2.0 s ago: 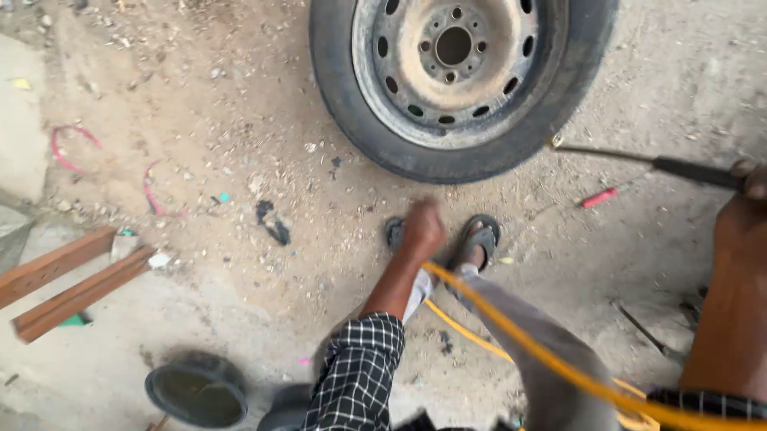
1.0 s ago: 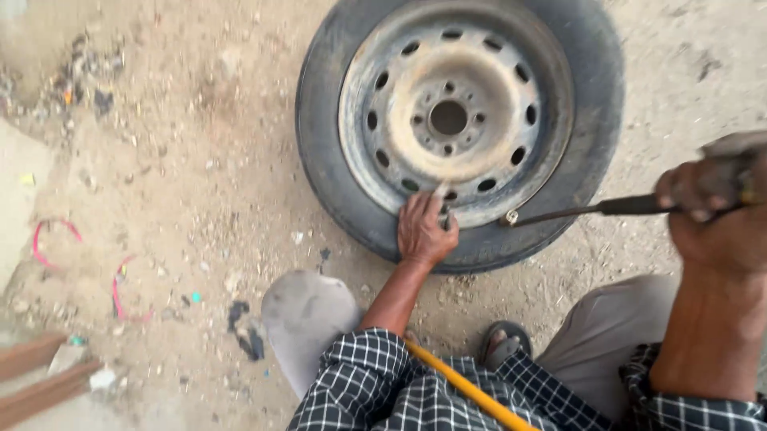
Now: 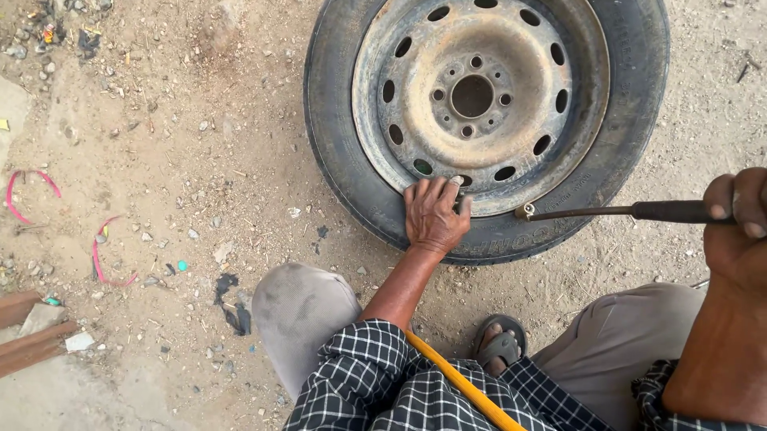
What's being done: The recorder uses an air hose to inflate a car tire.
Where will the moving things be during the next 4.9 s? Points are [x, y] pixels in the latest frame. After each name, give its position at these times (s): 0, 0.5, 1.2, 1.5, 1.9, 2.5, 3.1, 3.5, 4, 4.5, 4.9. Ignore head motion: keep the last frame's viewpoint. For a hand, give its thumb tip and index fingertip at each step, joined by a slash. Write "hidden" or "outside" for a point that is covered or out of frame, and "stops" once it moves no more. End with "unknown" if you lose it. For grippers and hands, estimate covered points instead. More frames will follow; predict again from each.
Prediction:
tire inflator wand with yellow air hose: [668, 211] [670, 200] [563, 187] [555, 185] [553, 190] [531, 198] [542, 193] [534, 191] [551, 195] [533, 188] [541, 193]
left hand: [467, 199]/[456, 183] [466, 199]/[461, 188] [453, 188]/[455, 180] [480, 203]/[459, 193] stops
right hand: outside outside/[759, 237] [732, 188]/[665, 129] [682, 183]/[630, 120] [663, 185]/[618, 138] [604, 207]/[574, 162] [631, 176]/[597, 144] [619, 173]/[585, 132] [660, 181]/[619, 144] [619, 170]/[595, 128] [631, 179]/[598, 139]

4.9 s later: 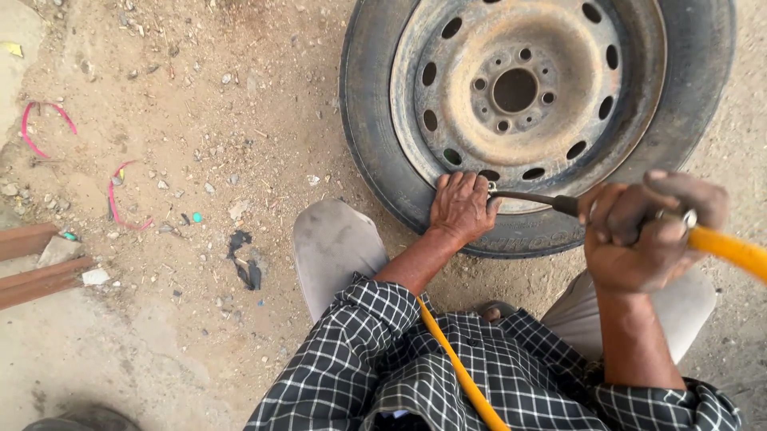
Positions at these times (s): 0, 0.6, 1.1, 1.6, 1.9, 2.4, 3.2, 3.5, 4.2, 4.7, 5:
tire inflator wand with yellow air hose: [567, 205] [573, 199] [567, 201] [572, 199] [572, 199] [580, 189] [581, 197] [573, 197] stops
right hand: [671, 228]/[644, 178] [680, 224]/[659, 170] [670, 227]/[648, 174] [685, 223]/[685, 149] [676, 223]/[669, 162] [701, 195]/[671, 144] [704, 210]/[674, 159] [687, 218]/[668, 164] [688, 215]/[672, 164] [697, 214]/[658, 164] [691, 211]/[670, 154]

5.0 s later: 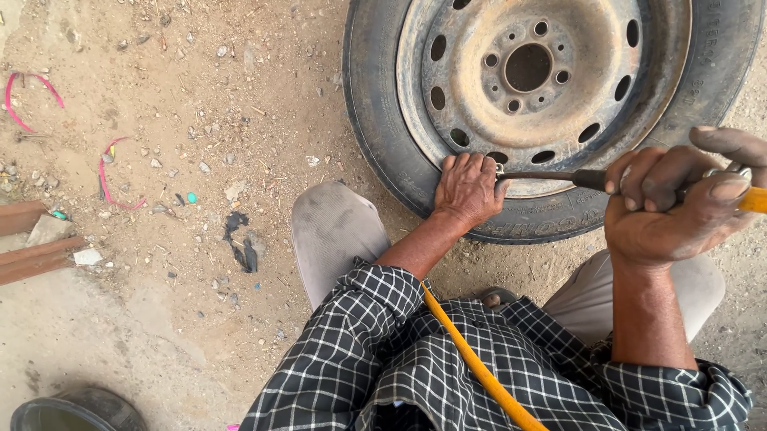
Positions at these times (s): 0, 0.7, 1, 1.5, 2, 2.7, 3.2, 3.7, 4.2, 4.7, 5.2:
right hand: [725, 195]/[703, 134] [726, 195]/[700, 131] [729, 193]/[694, 135] [730, 196]/[691, 138] [727, 200]/[695, 136] [718, 200]/[690, 139] [728, 195]/[687, 145] [730, 197]/[693, 140] [728, 198]/[684, 143] [726, 199]/[673, 157] [725, 203]/[686, 149]

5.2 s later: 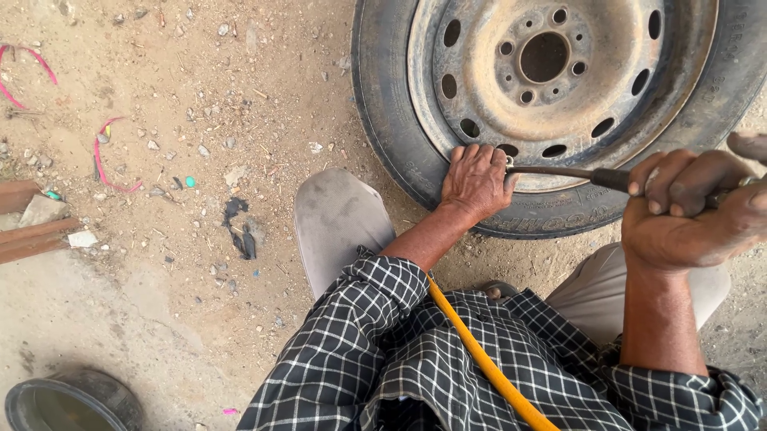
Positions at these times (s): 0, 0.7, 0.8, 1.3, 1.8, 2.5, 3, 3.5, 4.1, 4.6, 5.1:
right hand: [754, 204]/[715, 147] [751, 209]/[717, 146] [760, 203]/[718, 145] [761, 193]/[718, 139] outside/[721, 142] [766, 196]/[721, 142] [764, 196]/[720, 141] [760, 200]/[694, 182] [766, 195]/[720, 143] [756, 204]/[716, 147] outside/[701, 188]

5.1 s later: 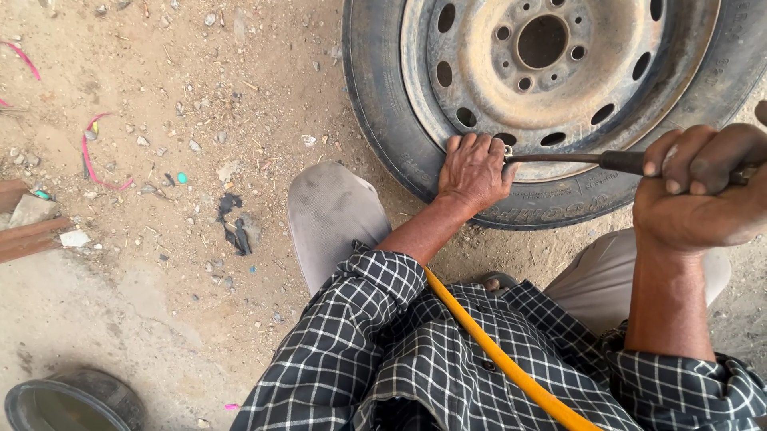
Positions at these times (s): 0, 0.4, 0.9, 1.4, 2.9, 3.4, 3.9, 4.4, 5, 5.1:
right hand: outside/[706, 174] outside/[716, 161] outside/[702, 203] outside/[701, 203] outside/[698, 202] outside/[697, 201] outside/[697, 202] outside/[697, 208] outside/[696, 198] outside/[698, 205]

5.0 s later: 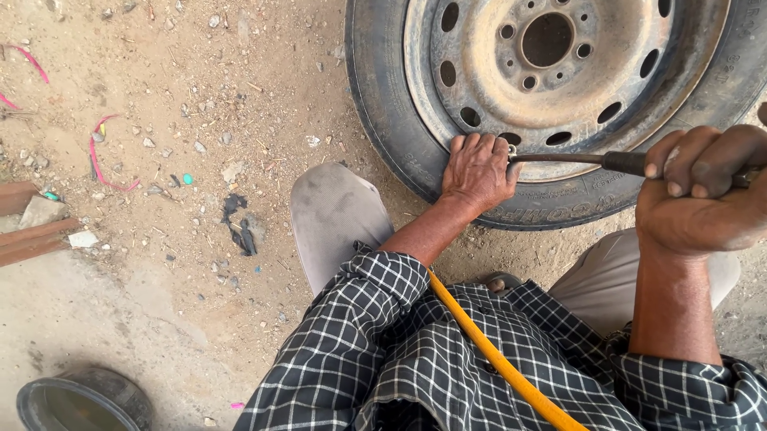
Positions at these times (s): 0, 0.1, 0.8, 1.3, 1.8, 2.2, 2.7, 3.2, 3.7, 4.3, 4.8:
tire inflator wand with yellow air hose: [624, 162] [625, 162] [624, 159] [621, 161] [605, 160] [611, 160] stops
right hand: outside/[703, 198] outside/[705, 204] outside/[709, 200] outside/[707, 174] outside/[737, 141] outside/[761, 122] outside outside/[751, 121] outside/[729, 139] outside/[750, 128] outside/[739, 132]

